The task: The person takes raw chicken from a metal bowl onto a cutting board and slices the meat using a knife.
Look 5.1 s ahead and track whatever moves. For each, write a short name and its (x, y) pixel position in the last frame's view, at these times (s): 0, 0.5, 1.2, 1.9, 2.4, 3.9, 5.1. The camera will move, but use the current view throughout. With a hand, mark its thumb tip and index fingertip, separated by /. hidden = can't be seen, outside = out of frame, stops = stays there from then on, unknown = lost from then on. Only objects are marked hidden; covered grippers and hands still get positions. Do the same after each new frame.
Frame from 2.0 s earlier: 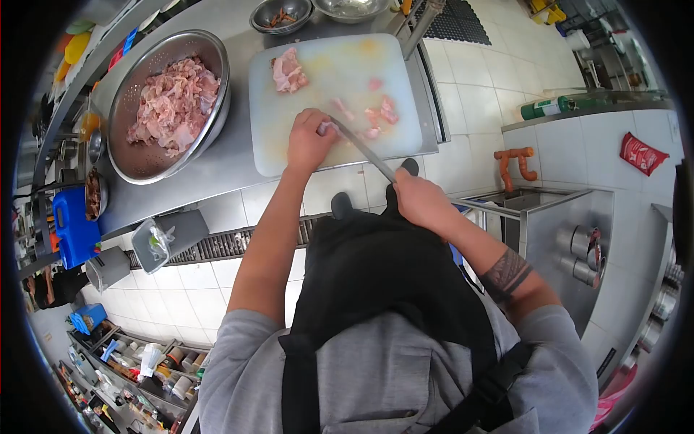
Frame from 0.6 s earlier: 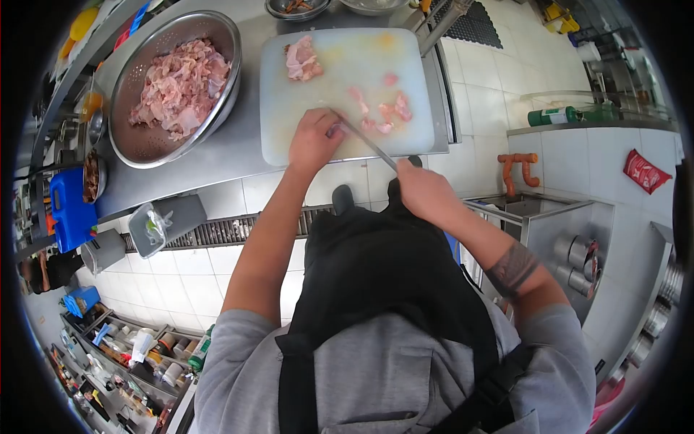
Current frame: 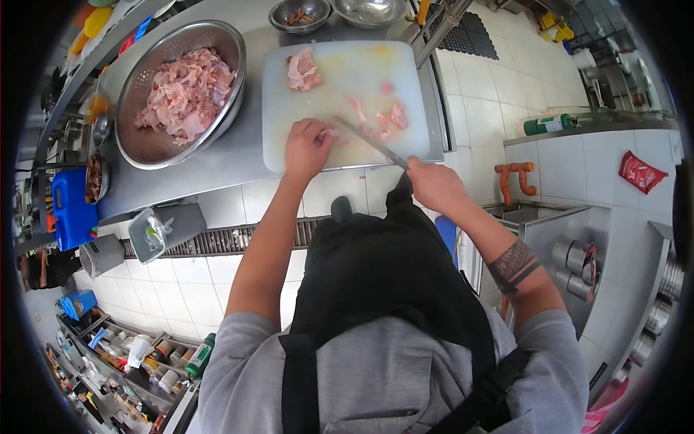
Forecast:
chef's knife with yellow handle: (385, 151) (348, 149) (371, 168) (329, 144) (374, 174) (309, 130) (406, 150)
small raw chicken piece: (326, 136) (319, 140) (316, 137) (310, 145) (307, 140) hidden hidden
large raw chicken piece: (304, 69) (304, 69) (304, 69) (304, 69) (304, 69) (304, 69) (356, 118)
bunch of sliced chicken bits: (383, 115) (383, 115) (383, 115) (383, 115) (383, 115) (178, 82) hidden
left hand: (327, 136)/(325, 127) (325, 143)/(322, 132) (318, 139)/(316, 130) (315, 144)/(313, 138) (312, 140)/(311, 133) (182, 61)/(161, 60) (336, 114)/(333, 99)
right hand: (417, 176)/(419, 171) (375, 177)/(375, 169) (399, 195)/(402, 189) (355, 170)/(354, 162) (407, 197)/(411, 192) (316, 158)/(322, 161) (421, 180)/(426, 180)

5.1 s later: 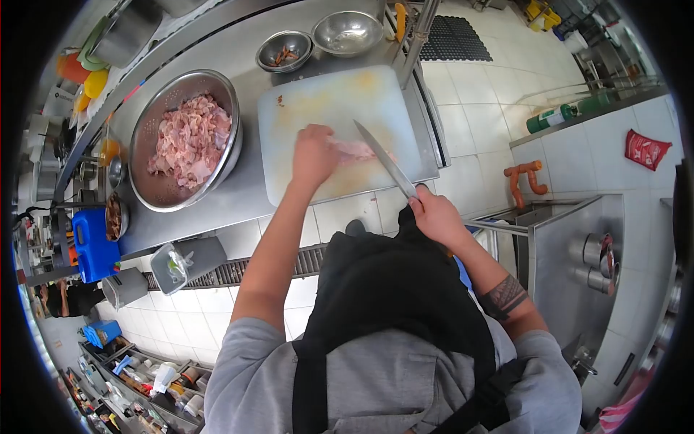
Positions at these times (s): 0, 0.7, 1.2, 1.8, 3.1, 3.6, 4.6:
chef's knife with yellow handle: (396, 174) (422, 160) (422, 165) (413, 175) (403, 150) (396, 166) (403, 179)
large raw chicken piece: (347, 149) (342, 142) (331, 97) (341, 153) (341, 150) (337, 151) (334, 151)
left hand: (327, 147)/(323, 133) (340, 119)/(352, 119) (337, 115)/(344, 103) (379, 154)/(377, 144) (374, 153)/(371, 142) (376, 151)/(374, 140) (367, 158)/(364, 147)
right hand: (414, 200)/(419, 200) (432, 192)/(438, 194) (432, 197)/(439, 202) (429, 206)/(436, 207) (426, 180)/(426, 175) (420, 196)/(419, 190) (427, 209)/(433, 207)

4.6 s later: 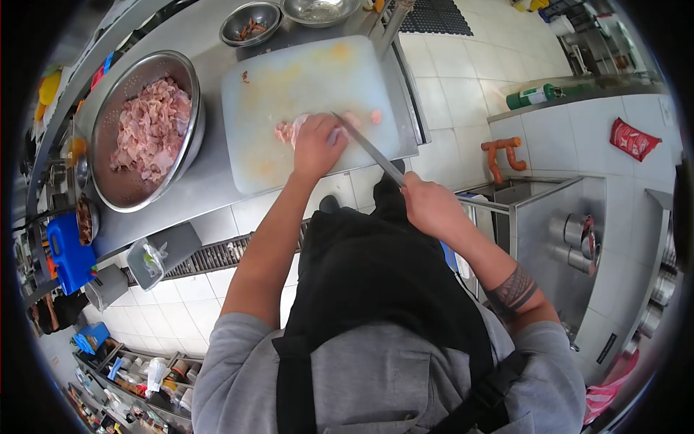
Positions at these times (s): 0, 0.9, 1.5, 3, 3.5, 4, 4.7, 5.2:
chef's knife with yellow handle: (381, 159) (381, 156) (380, 154) (383, 156) (324, 113) (367, 127) (326, 127) (353, 140)
large raw chicken piece: (304, 129) (300, 128) (299, 129) (300, 129) (296, 130) (313, 133) (320, 138) (313, 136)
left hand: (340, 135)/(337, 124) (338, 132)/(335, 124) (334, 133)/(330, 125) (332, 134)/(327, 124) (334, 136)/(330, 126) (303, 126)/(296, 114) (323, 139)/(321, 130) (319, 135)/(312, 128)
right hand: (407, 192)/(414, 190) (409, 189)/(410, 182) (404, 184)/(412, 182) (406, 188)/(413, 185) (348, 144)/(347, 133) (391, 157)/(395, 151) (353, 157)/(354, 148) (381, 160)/(385, 155)

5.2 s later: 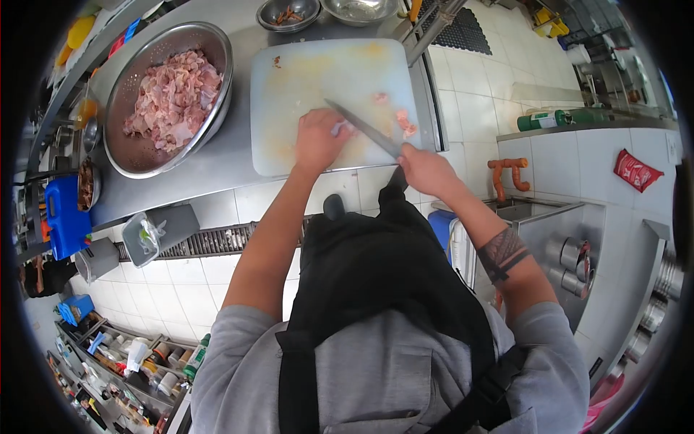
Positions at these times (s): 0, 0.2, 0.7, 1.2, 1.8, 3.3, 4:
chef's knife with yellow handle: (378, 138) (375, 131) (339, 112) (364, 100) (350, 120) (370, 156) (375, 160)
large raw chicken piece: (340, 128) (339, 130) (342, 130) (337, 131) (337, 132) (330, 134) (324, 129)
left hand: (347, 129)/(341, 121) (345, 130)/(339, 122) (343, 132)/(342, 124) (342, 132)/(340, 127) (341, 134)/(339, 123) (335, 135)/(332, 125) (330, 129)/(325, 120)
right hand: (403, 161)/(407, 156) (400, 158)/(406, 156) (363, 141)/(361, 131) (389, 130)/(395, 123) (375, 146)/(374, 139) (398, 186)/(399, 182) (403, 184)/(403, 177)

